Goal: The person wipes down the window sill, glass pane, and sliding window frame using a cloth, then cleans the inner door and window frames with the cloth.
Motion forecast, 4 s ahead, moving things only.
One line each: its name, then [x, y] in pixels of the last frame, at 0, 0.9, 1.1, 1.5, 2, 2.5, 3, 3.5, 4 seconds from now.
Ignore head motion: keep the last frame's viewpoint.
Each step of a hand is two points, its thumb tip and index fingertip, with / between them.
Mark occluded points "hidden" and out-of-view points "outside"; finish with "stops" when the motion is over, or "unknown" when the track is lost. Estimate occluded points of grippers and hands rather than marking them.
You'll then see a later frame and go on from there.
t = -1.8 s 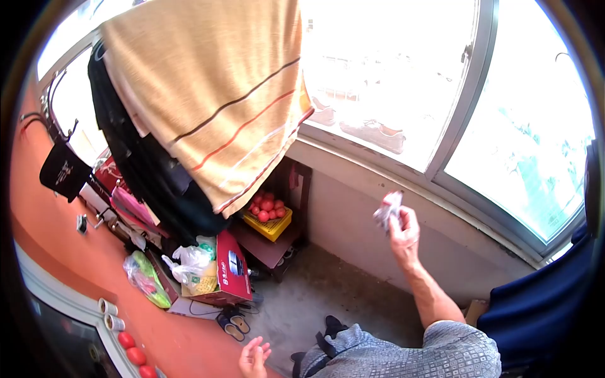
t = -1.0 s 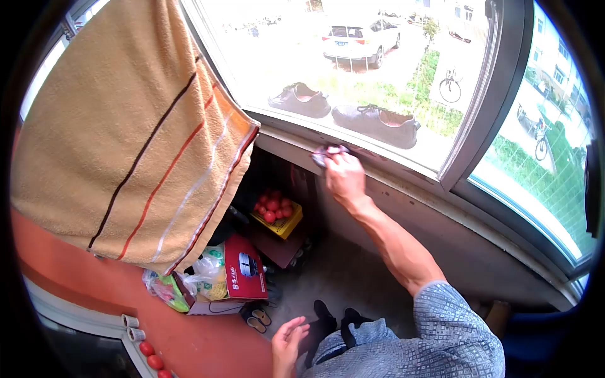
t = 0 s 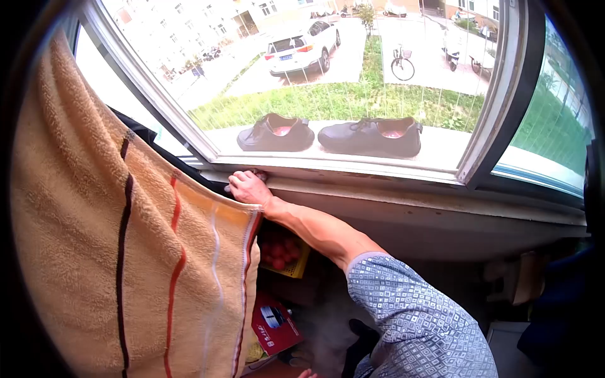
gray cloth with red trim: [253, 176] [425, 200] [486, 211] [530, 214] [422, 203] [545, 216] [561, 204] [508, 194] [584, 211]
left hand: outside/[309, 372] [383, 343]/[381, 336] [395, 337]/[392, 329] [382, 346]/[380, 338] [366, 347]/[365, 339] [371, 343]/[370, 335] [374, 347]/[373, 338] [414, 335]/[415, 326] [412, 333]/[411, 325]
right hand: [232, 192]/[233, 189] [440, 217]/[436, 201] [495, 223]/[496, 209] [535, 220]/[536, 213] [434, 216]/[434, 212] [553, 220]/[554, 215] [559, 209]/[558, 210] [511, 209]/[512, 208] [584, 213]/[586, 211]

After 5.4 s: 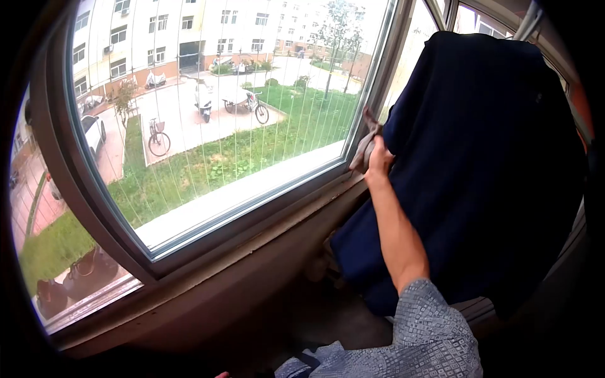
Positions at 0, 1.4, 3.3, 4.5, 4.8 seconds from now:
gray cloth with red trim: [367, 142] [365, 162] [298, 212] [367, 167] [381, 160]
left hand: outside/[229, 372] [235, 357]/[229, 351] [225, 363]/[225, 356] [278, 297]/[275, 292] [287, 290]/[284, 286]
right hand: [381, 117]/[376, 118] [373, 148]/[372, 149] [296, 221]/[297, 215] [367, 169]/[371, 165] [383, 159]/[384, 158]

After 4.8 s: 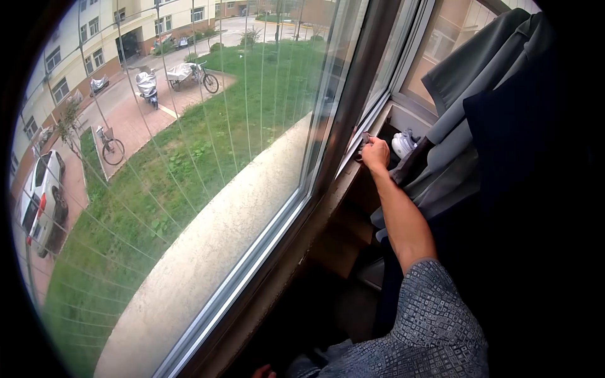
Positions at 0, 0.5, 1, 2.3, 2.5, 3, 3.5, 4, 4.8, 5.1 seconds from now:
gray cloth with red trim: [365, 144] [372, 130] [371, 136] [380, 95] [383, 99] [384, 95] [394, 93] [403, 92] [385, 120] [370, 146]
left hand: [274, 374]/[268, 365] [303, 348]/[296, 342] [287, 351]/[280, 344] [421, 184]/[410, 152] [395, 188]/[384, 162] [337, 187]/[321, 165] unknown
right hand: [368, 143]/[368, 139] [371, 130]/[375, 128] [370, 134]/[370, 130] [376, 113]/[376, 110] [382, 99]/[384, 98] [384, 102]/[386, 101] unknown

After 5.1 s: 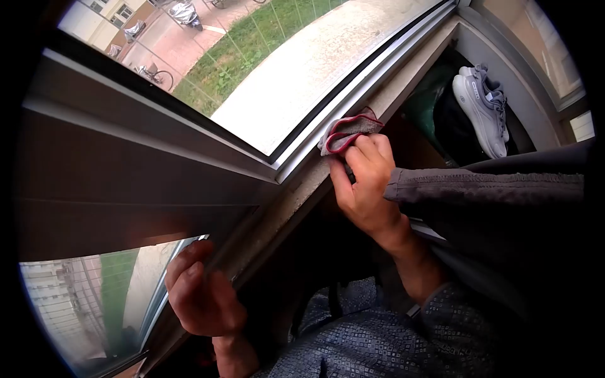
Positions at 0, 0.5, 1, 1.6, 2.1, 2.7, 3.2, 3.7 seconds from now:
gray cloth with red trim: [348, 131] [294, 151] [307, 169] [300, 160] [302, 153] [326, 123] [177, 162] [262, 199]
left hand: [219, 272]/[197, 263] [236, 316]/[228, 310] [237, 330]/[231, 324] [241, 324]/[237, 318] [250, 328]/[246, 321] [250, 336]/[245, 331] stops
right hand: [340, 156]/[337, 149] [288, 182]/[288, 177] [324, 183]/[314, 166] [314, 178]/[299, 172] [324, 161]/[307, 158] [345, 137]/[332, 127] [192, 191]/[175, 147] [270, 203]/[257, 197]

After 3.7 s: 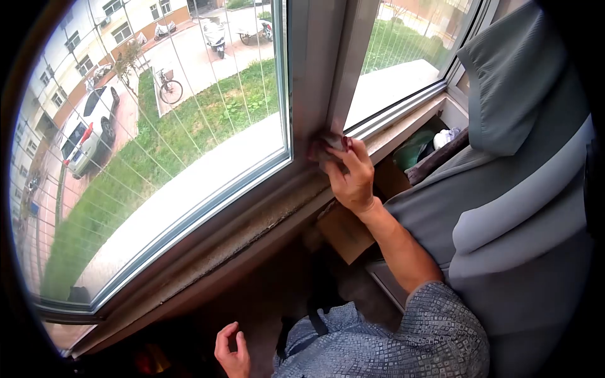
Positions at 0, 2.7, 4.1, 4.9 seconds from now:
gray cloth with red trim: [330, 148] hidden [241, 231] [241, 234]
left hand: [239, 334]/[235, 326] [244, 317]/[242, 311] [247, 332]/[243, 326] [239, 342]/[233, 337]

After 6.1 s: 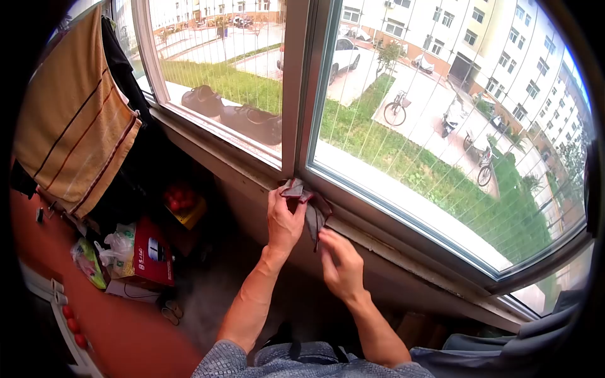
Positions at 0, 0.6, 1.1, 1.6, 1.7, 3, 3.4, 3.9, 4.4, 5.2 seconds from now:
gray cloth with red trim: [304, 200] [361, 8] outside outside outside [409, 201] [309, 110] [269, 169] [242, 157] [231, 139]
left hand: [302, 199]/[295, 186] outside unknown
right hand: [325, 248]/[323, 237] [363, 300]/[360, 295] unknown

